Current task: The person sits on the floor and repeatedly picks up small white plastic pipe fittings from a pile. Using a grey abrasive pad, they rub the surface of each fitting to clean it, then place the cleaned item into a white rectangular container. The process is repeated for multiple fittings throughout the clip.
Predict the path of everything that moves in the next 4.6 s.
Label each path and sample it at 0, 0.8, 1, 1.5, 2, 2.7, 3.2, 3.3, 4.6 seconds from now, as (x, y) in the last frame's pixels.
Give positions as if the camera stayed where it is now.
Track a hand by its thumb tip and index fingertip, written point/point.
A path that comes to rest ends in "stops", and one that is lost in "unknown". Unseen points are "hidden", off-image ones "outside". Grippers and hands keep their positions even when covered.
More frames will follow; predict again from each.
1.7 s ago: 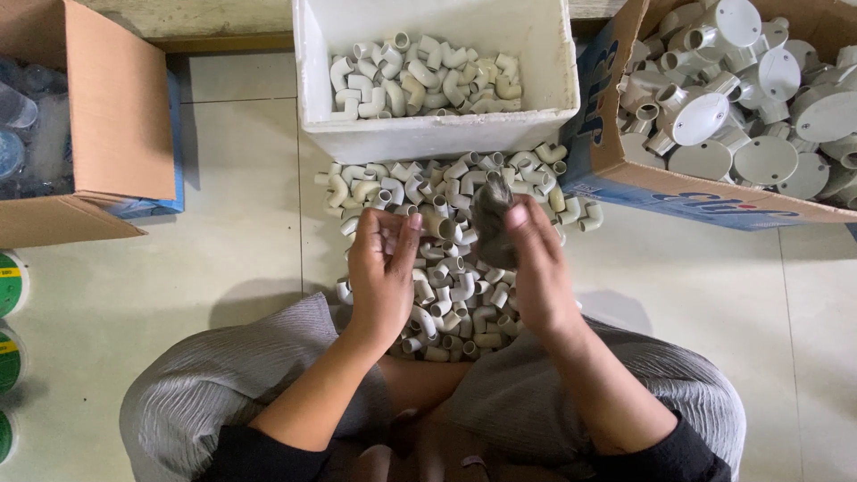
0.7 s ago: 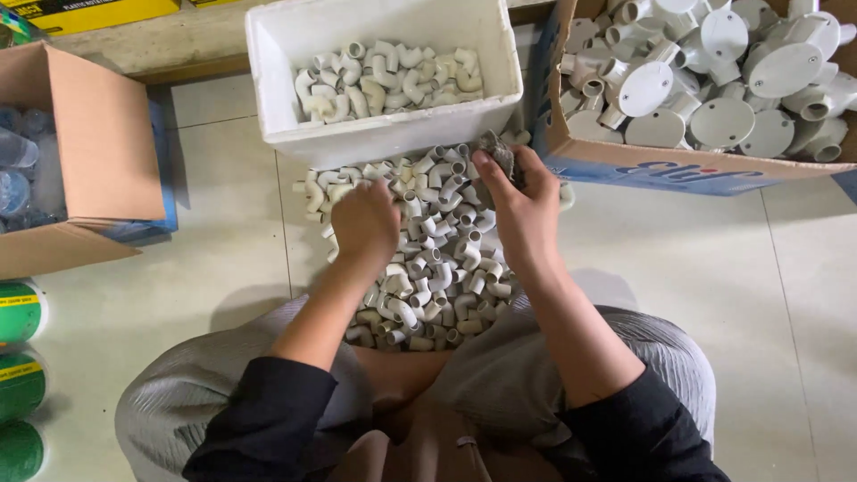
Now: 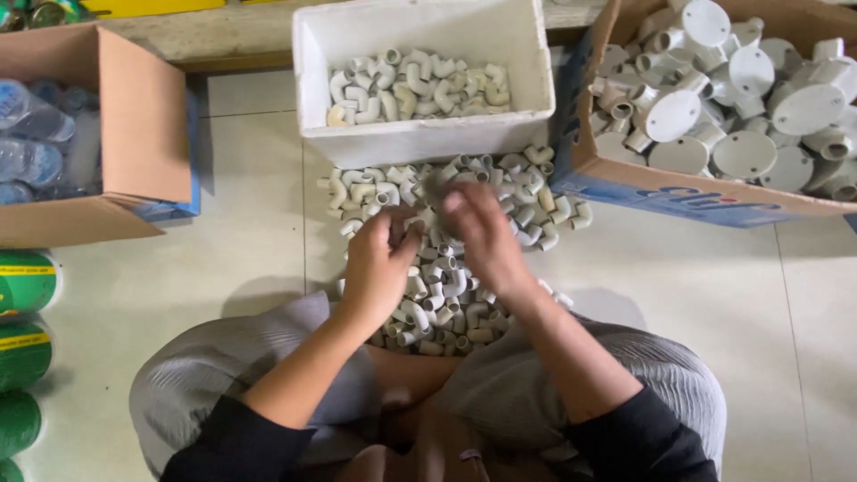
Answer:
grey abrasive pad: (443, 198) (429, 226) (455, 216) (438, 228) (463, 219) (457, 215) (448, 217) (450, 223) (446, 206)
white plastic elbow fitting: (419, 222) (409, 232) (433, 239) (419, 238) (432, 239) (423, 225) (416, 214) (412, 211) (425, 220)
left hand: (423, 229)/(419, 222) (397, 208)/(417, 240) (416, 213)/(426, 246) (435, 240)/(423, 236) (443, 247)/(431, 238) (404, 218)/(428, 263) (410, 223)/(411, 214) (405, 216)/(397, 208) (414, 224)/(424, 237)
right hand: (433, 201)/(426, 195) (417, 230)/(413, 206) (459, 194)/(443, 201) (423, 232)/(414, 219) (448, 217)/(457, 200) (428, 241)/(444, 212) (426, 236)/(441, 219) (411, 237)/(433, 221) (440, 207)/(440, 213)

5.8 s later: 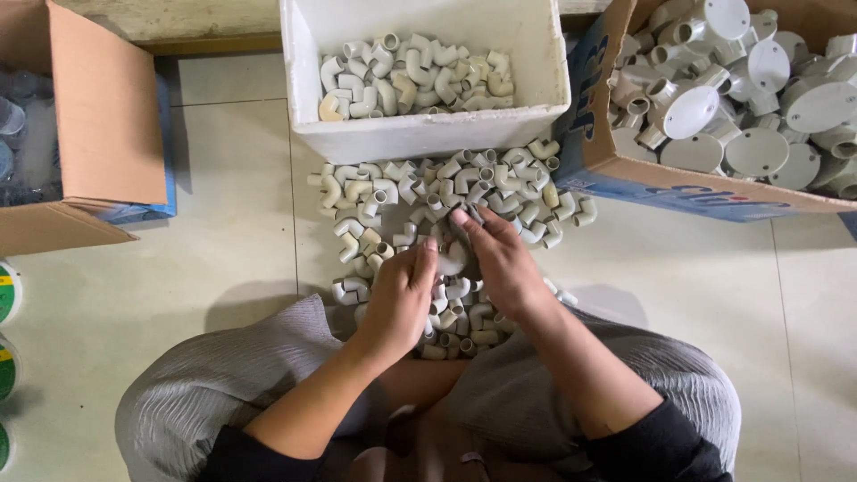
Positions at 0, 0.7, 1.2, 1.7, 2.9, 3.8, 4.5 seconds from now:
grey abrasive pad: (467, 228) (516, 203) (535, 182) (447, 212) (448, 240) (484, 251) (477, 218)
white plastic elbow fitting: (451, 260) (420, 63) hidden hidden hidden hidden hidden
white plastic elbow fitting: hidden hidden hidden (435, 237) (428, 230) (469, 236) (452, 212)
left hand: (432, 236)/(432, 288) (412, 112)/(383, 67) (405, 251)/(395, 242) (450, 232)/(453, 244) (425, 226)/(420, 230) (457, 248)/(448, 246) (438, 230)/(441, 226)
right hand: (445, 214)/(433, 234) (534, 173)/(500, 172) (566, 164)/(515, 152) (445, 226)/(449, 212) (427, 265)/(450, 242) (482, 199)/(457, 218) (440, 240)/(451, 232)

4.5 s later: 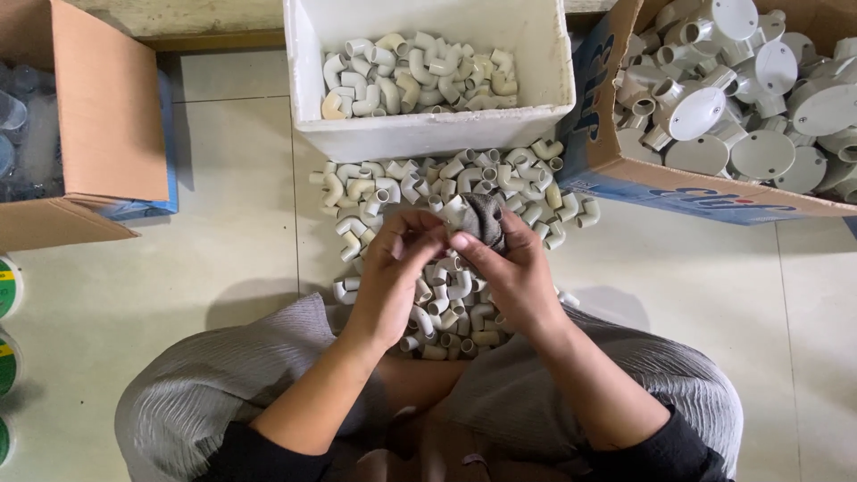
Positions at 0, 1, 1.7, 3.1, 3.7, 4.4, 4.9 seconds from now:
grey abrasive pad: (482, 221) (471, 244) (490, 234) (527, 180) (440, 215) (484, 210) (488, 254)
white plastic elbow fitting: (457, 214) (440, 230) (458, 238) hidden hidden hidden hidden
off-white plastic elbow fitting: hidden hidden hidden hidden (427, 231) (453, 202) (459, 220)
left hand: (442, 232)/(446, 228) (454, 238)/(453, 209) (447, 237)/(444, 210) (392, 262)/(392, 270) (444, 235)/(450, 218) (449, 219)/(445, 192) (453, 225)/(451, 199)
right hand: (445, 242)/(455, 234) (460, 226)/(448, 240) (480, 221)/(466, 228) (551, 166)/(531, 156) (443, 233)/(431, 201) (469, 220)/(472, 198) (483, 211)/(452, 226)

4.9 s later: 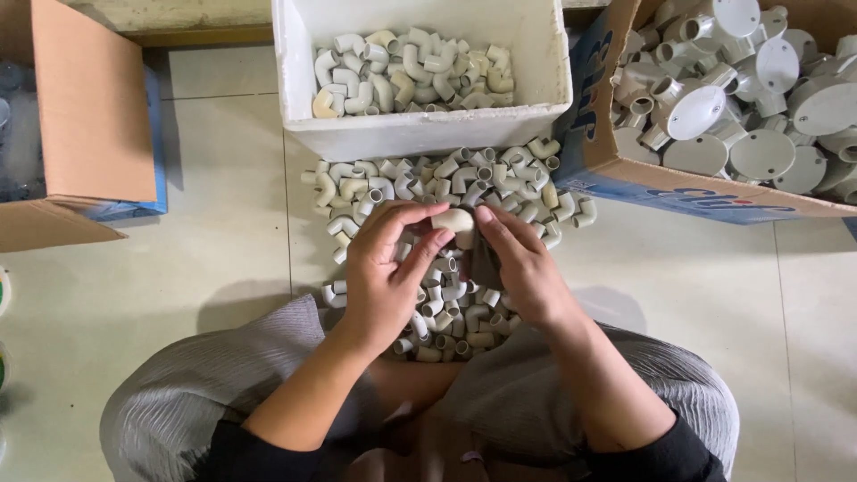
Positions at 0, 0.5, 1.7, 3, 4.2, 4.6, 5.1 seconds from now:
grey abrasive pad: (485, 257) (499, 261) (462, 214) (491, 268) (542, 195) (546, 180) (443, 234)
off-white plastic elbow fitting: (455, 222) (473, 232) (430, 218) (454, 235) hidden (417, 34) (417, 34)
left hand: (449, 229)/(447, 202) (454, 241)/(457, 212) (435, 223)/(440, 214) (447, 228)/(453, 209) (462, 177)/(462, 161) (454, 238)/(454, 240) (464, 251)/(456, 251)
right hand: (479, 213)/(448, 228) (493, 206)/(460, 243) (445, 233)/(451, 208) (478, 214)/(468, 248) (540, 167)/(544, 155) (582, 152)/(538, 157) (452, 232)/(439, 219)

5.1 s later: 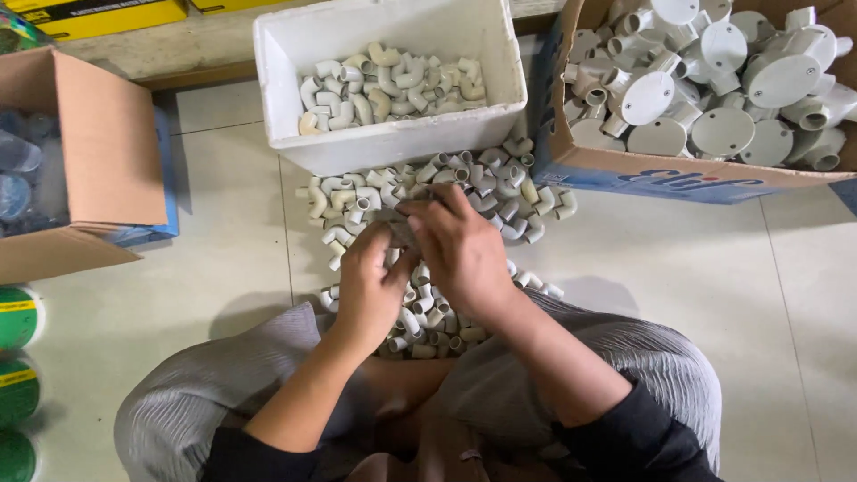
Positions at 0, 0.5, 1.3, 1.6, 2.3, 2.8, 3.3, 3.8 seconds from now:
grey abrasive pad: (404, 225) (400, 216) (467, 237) (443, 215) (411, 225) (418, 229) (440, 214) (465, 249)
white plastic elbow fitting: (394, 252) (385, 221) (432, 230) (419, 236) (384, 215) (388, 215) (410, 218) (435, 237)
left hand: (428, 241)/(420, 241) (375, 215)/(384, 209) (419, 240)/(425, 210) (431, 246)/(422, 222) (389, 218)/(397, 222) (400, 224)/(394, 219) (415, 231)/(412, 222) (434, 253)/(426, 232)
right hand: (412, 222)/(401, 213) (400, 228)/(395, 200) (450, 199)/(434, 220) (412, 218)/(425, 214) (405, 238)/(399, 222) (404, 235)/(409, 216) (420, 224)/(428, 210) (444, 206)/(435, 219)

